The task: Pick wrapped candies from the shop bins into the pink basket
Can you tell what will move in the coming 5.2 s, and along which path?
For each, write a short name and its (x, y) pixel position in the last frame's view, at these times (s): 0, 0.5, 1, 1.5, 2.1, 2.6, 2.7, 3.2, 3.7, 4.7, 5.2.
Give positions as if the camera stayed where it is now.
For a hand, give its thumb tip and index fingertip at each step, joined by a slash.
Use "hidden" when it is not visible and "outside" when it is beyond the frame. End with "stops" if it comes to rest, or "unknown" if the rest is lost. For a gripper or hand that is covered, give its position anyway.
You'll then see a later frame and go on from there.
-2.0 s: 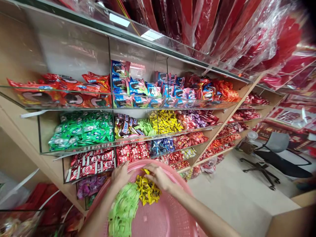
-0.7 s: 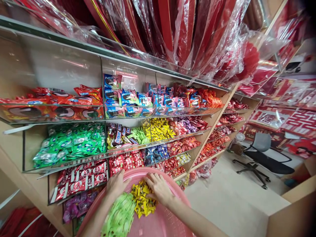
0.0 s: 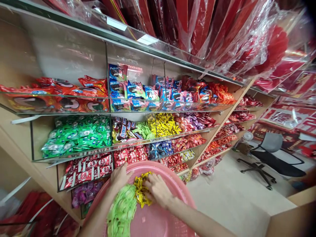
pink plastic basket: (144, 207) (143, 206) (143, 199) (143, 197) (143, 198) (146, 202) (146, 204) (146, 209) (143, 202) (142, 197) (142, 197)
few yellow wrapped candies: hidden hidden hidden (172, 128) (175, 128) (176, 126) (174, 136) (149, 175) hidden hidden hidden
left hand: (132, 170)/(127, 164) (132, 170)/(127, 164) (131, 169)/(126, 163) (129, 170)/(125, 164) (130, 169)/(125, 163) (135, 168)/(130, 162) (135, 168)/(131, 162) (138, 169)/(134, 163) (134, 169)/(130, 163) (129, 176)/(125, 169) (129, 176)/(126, 169)
right hand: (145, 193)/(146, 187) (140, 195)/(141, 192) (155, 154)/(153, 154) (172, 133)/(174, 125) (177, 129)/(175, 128) (176, 126)/(175, 125) (173, 135)/(172, 133) (150, 175)/(148, 174) (156, 156)/(155, 154) (172, 124)/(170, 121) (170, 128)/(170, 124)

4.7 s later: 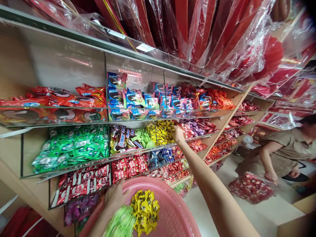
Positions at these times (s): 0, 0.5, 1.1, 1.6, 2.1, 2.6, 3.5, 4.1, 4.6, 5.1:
pink plastic basket: (142, 213) (142, 212) (144, 210) (145, 221) (145, 224) (143, 226) (140, 211) (137, 211) (139, 211) (141, 218)
small handful of yellow wrapped candies: (172, 132) (172, 131) (175, 131) (163, 176) (158, 191) hidden hidden hidden hidden hidden
few yellow wrapped candies: hidden hidden hidden hidden hidden hidden (173, 133) (173, 132) (177, 129) (179, 130)
left hand: (128, 188)/(124, 180) (128, 188)/(125, 180) (129, 185)/(125, 177) (133, 181)/(128, 174) (135, 181)/(130, 174) (132, 182)/(127, 176) (124, 183)/(120, 176) (121, 184)/(116, 176) (124, 183)/(119, 177) (127, 181)/(122, 174)
right hand: (173, 131)/(171, 128) (171, 135)/(170, 131) (174, 129)/(175, 128) (163, 178)/(161, 174) (160, 193)/(159, 194) (161, 191)/(160, 195) (171, 137)/(174, 129) (173, 135)/(172, 130) (176, 130)/(175, 126) (177, 132)/(177, 127)

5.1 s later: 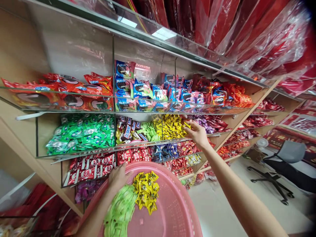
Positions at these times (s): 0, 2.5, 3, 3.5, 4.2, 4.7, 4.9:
pink plastic basket: (142, 206) (143, 220) (145, 213) (145, 193) (143, 195) (145, 219) (145, 227)
few yellow wrapped candies: hidden hidden hidden (180, 125) (182, 125) (165, 188) (161, 197)
left hand: (131, 171)/(126, 164) (133, 172)/(128, 166) (133, 174)/(128, 167) (129, 175)/(126, 169) (128, 177)/(123, 169) (132, 179)/(127, 173) (132, 186)/(126, 182)

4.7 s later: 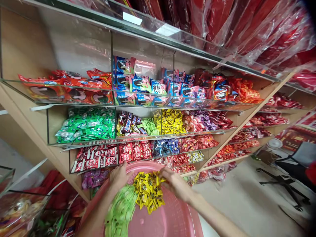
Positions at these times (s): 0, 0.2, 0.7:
pink plastic basket: (142, 205) (142, 212) (136, 228)
few yellow wrapped candies: (161, 178) (158, 187) hidden
left hand: (132, 170)/(127, 164) (132, 175)/(127, 171) (120, 187)/(115, 182)
right hand: (164, 181)/(160, 180) (164, 192)/(159, 193) (156, 202)/(149, 198)

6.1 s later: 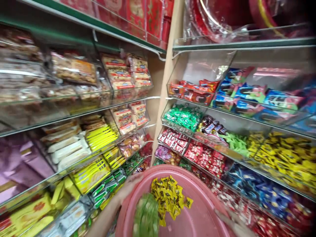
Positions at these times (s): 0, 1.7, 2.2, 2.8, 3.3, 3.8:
pink plastic basket: (173, 209) (169, 180) (167, 183) (169, 180) (171, 175) (172, 169)
left hand: (143, 177)/(147, 174) (167, 147)/(161, 151) (169, 147)/(164, 150) (168, 147)/(164, 150) (164, 144)/(158, 148) (166, 140)/(161, 143)
right hand: (214, 204)/(212, 199) (174, 174)/(173, 170) (174, 175)/(175, 171) (168, 173)/(172, 171) (206, 185)/(215, 178) (201, 173)/(205, 163)

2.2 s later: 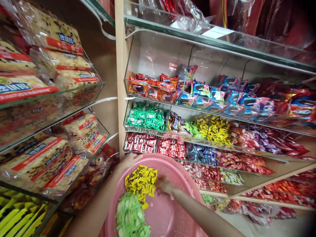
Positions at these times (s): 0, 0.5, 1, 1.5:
pink plastic basket: (155, 201) (154, 195) (157, 190) (155, 183)
left hand: (142, 157)/(137, 163) (141, 157)/(136, 162) (136, 157)/(130, 165) (138, 152)/(132, 157)
right hand: (157, 185)/(156, 180) (153, 189)/(153, 182) (187, 179)/(188, 166) (181, 170)/(179, 158)

